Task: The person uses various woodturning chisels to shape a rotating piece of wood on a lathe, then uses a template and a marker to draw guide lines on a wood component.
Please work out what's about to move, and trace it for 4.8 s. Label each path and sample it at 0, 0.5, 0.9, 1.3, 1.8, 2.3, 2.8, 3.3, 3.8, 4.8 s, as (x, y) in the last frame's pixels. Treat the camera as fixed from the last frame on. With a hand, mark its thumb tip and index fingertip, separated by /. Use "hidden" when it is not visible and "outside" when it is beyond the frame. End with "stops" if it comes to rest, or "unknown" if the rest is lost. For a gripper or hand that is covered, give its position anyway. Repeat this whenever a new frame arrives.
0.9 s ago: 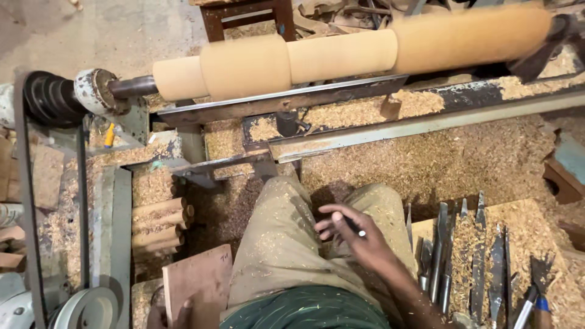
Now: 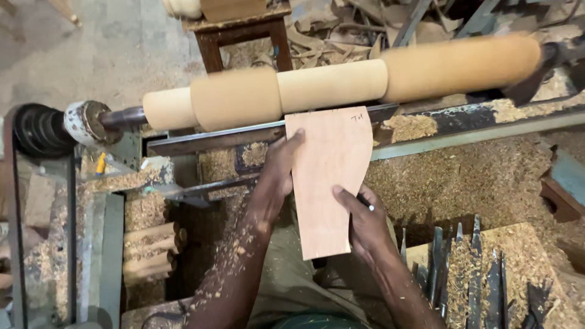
flat curved wooden template: (326, 175) (329, 167) (333, 168) (336, 167) (337, 170) (338, 170) (333, 171) (333, 172) (332, 172) (324, 168)
black marker with white end: (365, 202) (372, 185) (429, 164) (331, 101) (320, 105) (321, 102) (335, 103) (332, 104) (367, 86) (438, 127)
left hand: (303, 132)/(311, 134) (303, 120)/(311, 124) (304, 122)/(312, 125) (306, 122)/(312, 124) (310, 122)/(316, 123) (311, 124)/(316, 127) (306, 123)/(312, 125) (306, 123)/(312, 127) (305, 121)/(311, 125) (300, 124)/(304, 130)
right hand: (338, 191)/(336, 182) (341, 175)/(339, 170) (421, 146)/(420, 131) (316, 105)/(311, 100) (309, 108)/(303, 101) (315, 109)/(309, 105) (327, 108)/(320, 102) (324, 108)/(318, 102) (352, 90)/(348, 83) (432, 122)/(429, 112)

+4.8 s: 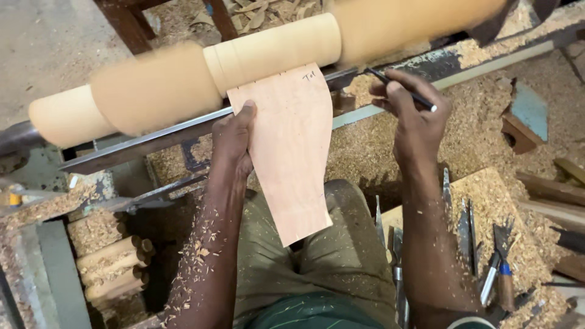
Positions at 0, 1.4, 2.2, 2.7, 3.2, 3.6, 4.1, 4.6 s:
flat curved wooden template: (288, 148) (301, 139) (309, 141) (310, 142) stops
black marker with white end: (402, 90) (350, 64) (347, 60) (340, 60) (333, 62) stops
left hand: (251, 103)/(258, 108) (266, 92)/(269, 93) (273, 93)/(277, 94) (274, 91)/(275, 91) (276, 92)/(281, 93) stops
right hand: (395, 85)/(391, 73) (344, 67)/(342, 55) (340, 63)/(337, 54) (335, 62)/(329, 54) (327, 63)/(322, 54) (328, 63)/(323, 55) (327, 65)/(322, 57) (325, 68)/(321, 62)

